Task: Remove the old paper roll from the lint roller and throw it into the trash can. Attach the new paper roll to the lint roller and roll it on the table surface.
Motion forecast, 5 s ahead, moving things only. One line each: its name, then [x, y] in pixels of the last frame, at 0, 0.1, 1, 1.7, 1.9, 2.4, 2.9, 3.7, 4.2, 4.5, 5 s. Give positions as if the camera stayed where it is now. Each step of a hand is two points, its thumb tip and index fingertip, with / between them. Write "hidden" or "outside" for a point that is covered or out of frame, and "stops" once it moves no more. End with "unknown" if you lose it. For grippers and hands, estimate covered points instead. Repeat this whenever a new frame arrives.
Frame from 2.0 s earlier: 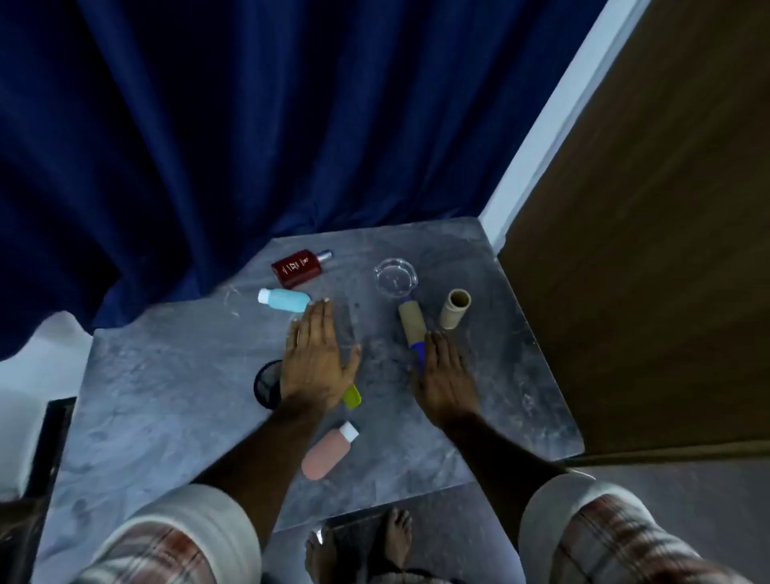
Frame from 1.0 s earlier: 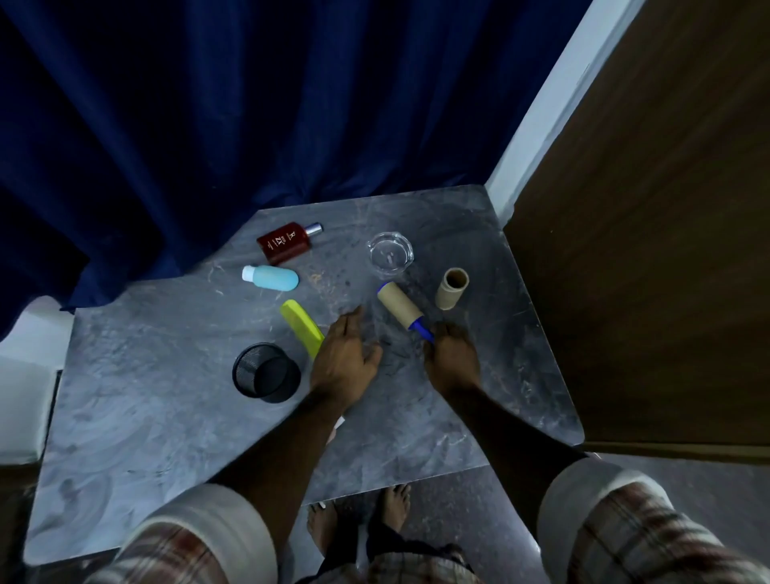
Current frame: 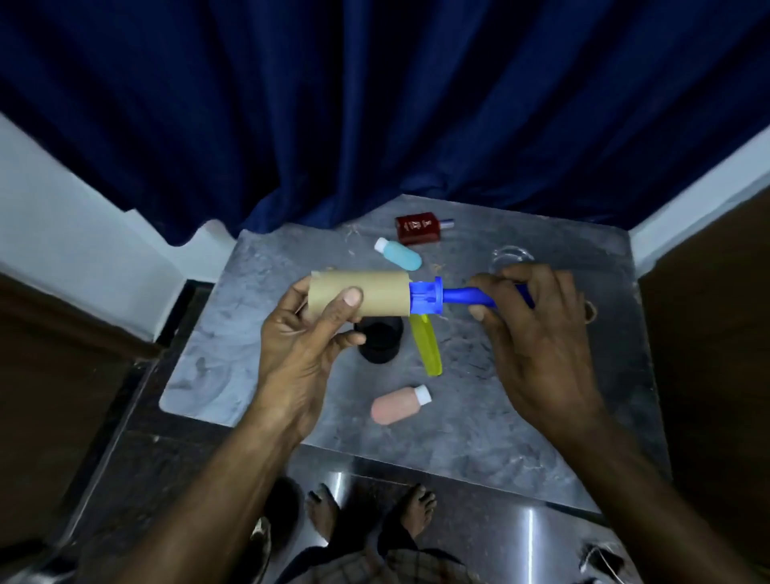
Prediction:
blue lint roller: [443, 296] [410, 294] [50, 397] outside outside [43, 450] [332, 343] [630, 349] [689, 343] [667, 313] [628, 275]
brown cardboard roll: [360, 294] [324, 294] outside outside outside hidden hidden hidden hidden hidden hidden
cream paper roll: [588, 313] [588, 313] [588, 313] [588, 313] [588, 313] [588, 313] [588, 313] [588, 313] [560, 290] [507, 248] [488, 231]
left hand: [351, 295]/[338, 275] [314, 307]/[300, 278] outside outside outside [43, 514]/[73, 497] [243, 325]/[263, 313] [594, 331]/[606, 284] [554, 290]/[542, 270] [486, 237]/[485, 240] [463, 210]/[457, 214]
right hand: [487, 308]/[486, 279] [453, 302]/[451, 275] [69, 380]/[74, 354] outside [1, 493]/outside [67, 439]/[58, 423] [370, 352]/[361, 328] [665, 375]/[659, 355] [721, 371]/[718, 349] [705, 336]/[697, 318] [659, 290]/[649, 274]

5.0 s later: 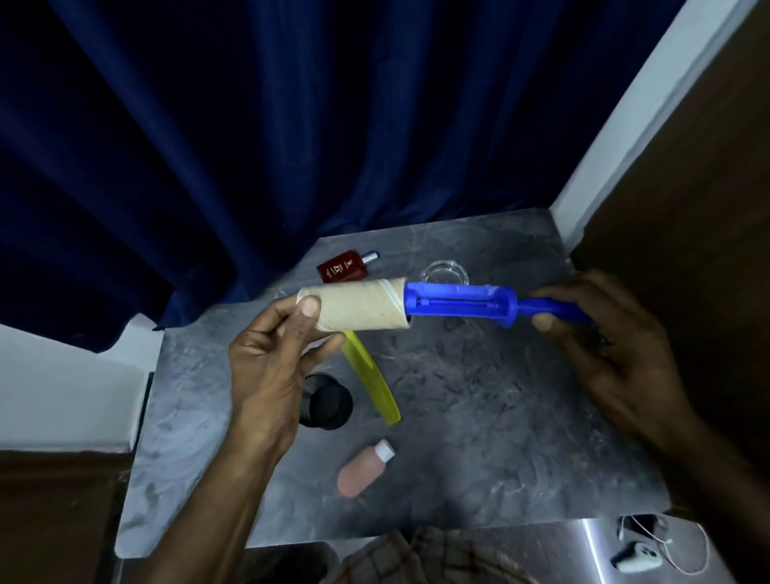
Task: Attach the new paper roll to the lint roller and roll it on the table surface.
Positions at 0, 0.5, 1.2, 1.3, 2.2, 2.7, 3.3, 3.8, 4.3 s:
blue lint roller: [513, 306] [460, 290] [478, 278] [503, 277] [467, 361] [454, 369] [568, 366] [510, 365] [443, 381]
cream paper roll: [355, 305] [381, 290] [420, 275] [450, 249] [457, 330] [446, 339] [568, 335] [501, 334] [432, 351]
left hand: [308, 304]/[316, 298] [334, 295]/[324, 269] [365, 334]/[362, 316] [371, 385]/[356, 395] [426, 385]/[392, 317] stops
right hand: [544, 317]/[533, 298] [498, 297]/[486, 276] [515, 280]/[502, 260] [524, 291]/[513, 274] [468, 373]/[482, 367] [456, 396]/[472, 390] [561, 379]/[577, 377] [514, 387]/[514, 397] [439, 421]/[454, 418]

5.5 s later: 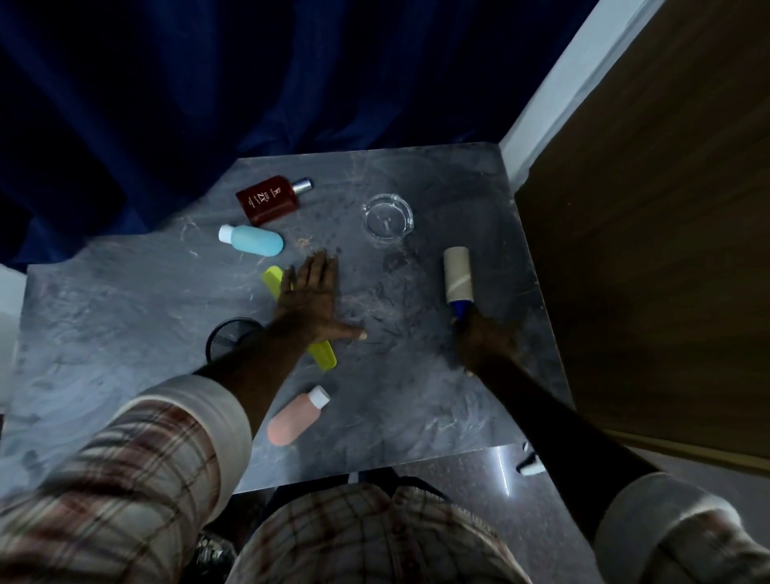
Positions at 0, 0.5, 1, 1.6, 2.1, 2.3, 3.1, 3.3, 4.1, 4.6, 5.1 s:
blue lint roller: [461, 307] [372, 325] [449, 309] [495, 315] [410, 322] [382, 328] [518, 328] [524, 331] [367, 325] [454, 313] [513, 325]
cream paper roll: [458, 275] [360, 293] [448, 276] [495, 282] [402, 290] [373, 296] [526, 297] [532, 300] [358, 292] [456, 280] [521, 294]
right hand: [458, 323]/[462, 316] [368, 360]/[383, 355] [447, 322]/[457, 316] [488, 323]/[499, 322] [407, 353]/[419, 345] [381, 364]/[394, 352] [505, 338]/[516, 342] [514, 339]/[526, 342] [370, 358]/[386, 348] [453, 323]/[461, 322] [501, 334]/[514, 337]

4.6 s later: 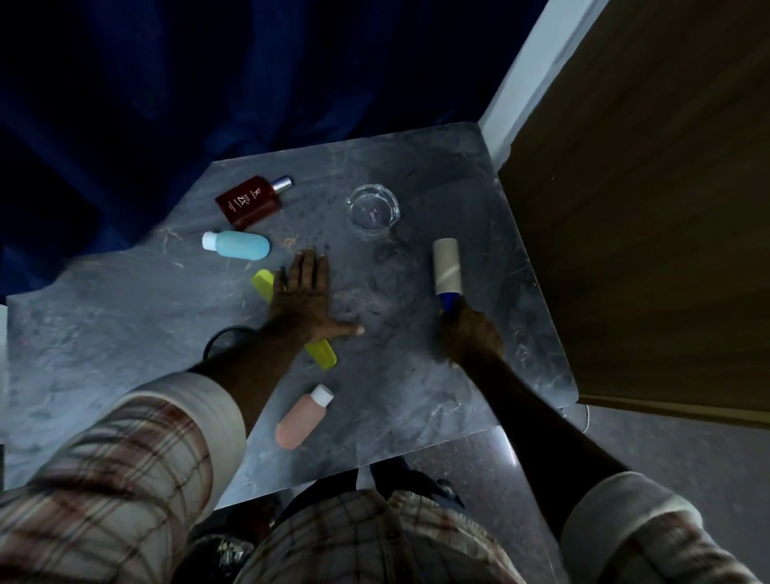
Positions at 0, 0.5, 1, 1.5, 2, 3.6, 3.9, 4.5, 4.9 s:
blue lint roller: [449, 299] [509, 305] [415, 302] [367, 316] [464, 295] [418, 296] [499, 298] [436, 295] [411, 299]
cream paper roll: [448, 266] [513, 273] [409, 269] [356, 284] [464, 262] [413, 264] [504, 266] [435, 262] [409, 266]
right hand: [449, 309]/[456, 307] [497, 315]/[510, 317] [416, 324]/[428, 324] [378, 353]/[391, 334] [458, 306]/[470, 301] [424, 308]/[432, 304] [490, 311]/[503, 311] [440, 311]/[445, 307] unknown

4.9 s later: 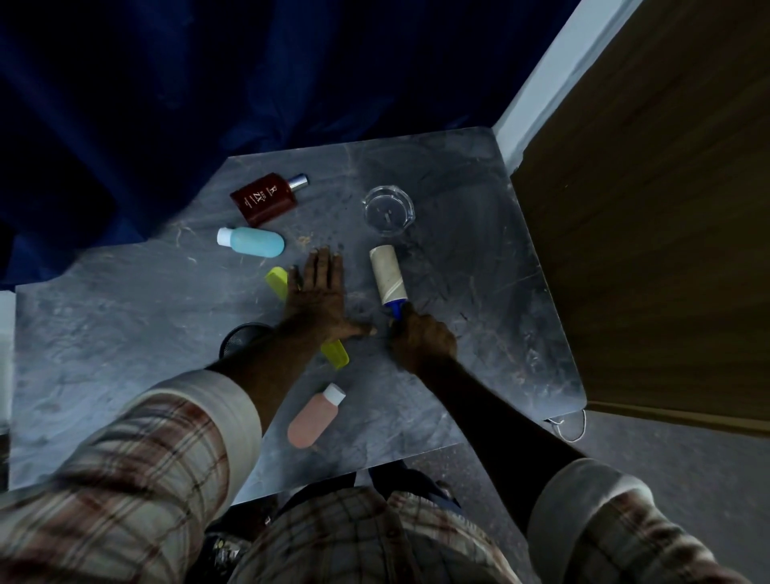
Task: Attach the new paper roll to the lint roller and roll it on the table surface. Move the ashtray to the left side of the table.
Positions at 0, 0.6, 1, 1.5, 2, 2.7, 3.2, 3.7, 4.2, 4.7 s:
blue lint roller: [429, 302] [391, 307] [357, 318] stops
cream paper roll: [424, 269] [384, 275] [348, 284] stops
glass ashtray: [387, 211] [387, 211] [387, 211] [387, 211] [388, 211] [369, 215] [290, 204] [157, 274] [142, 312] [140, 314]
left hand: [377, 330]/[334, 251] [376, 330]/[334, 251] [358, 318]/[334, 242] [351, 309]/[334, 240] [328, 267]/[326, 236] [336, 213]/[340, 214] [261, 222]/[258, 205] [117, 288]/[107, 277] [93, 325]/[91, 311] [83, 337]/[82, 313]

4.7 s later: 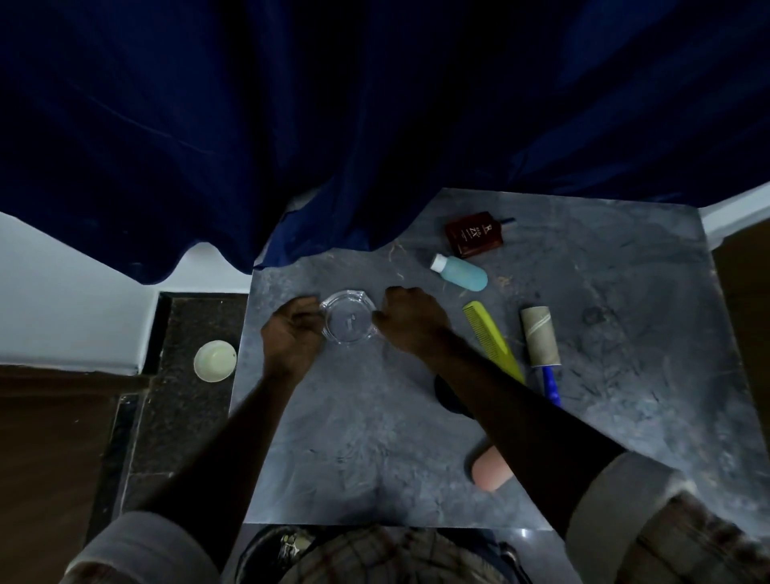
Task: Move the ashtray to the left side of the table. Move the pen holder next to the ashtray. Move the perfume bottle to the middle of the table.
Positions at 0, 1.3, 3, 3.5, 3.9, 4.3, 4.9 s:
black mesh pen holder: [452, 394] [349, 389] [348, 400] stops
red perfume bottle: [474, 234] [474, 234] [474, 234] [489, 234] [503, 234] [502, 276] [459, 331]
light blue bottle: [461, 272] [461, 272] [489, 271] [526, 293] [556, 310] [586, 327] [610, 338]
left hand: [318, 330]/[318, 307] [369, 424]/[333, 378] [499, 236]/[510, 218] unknown
right hand: [376, 311]/[392, 305] [390, 401]/[376, 377] [490, 292]/[506, 249] unknown

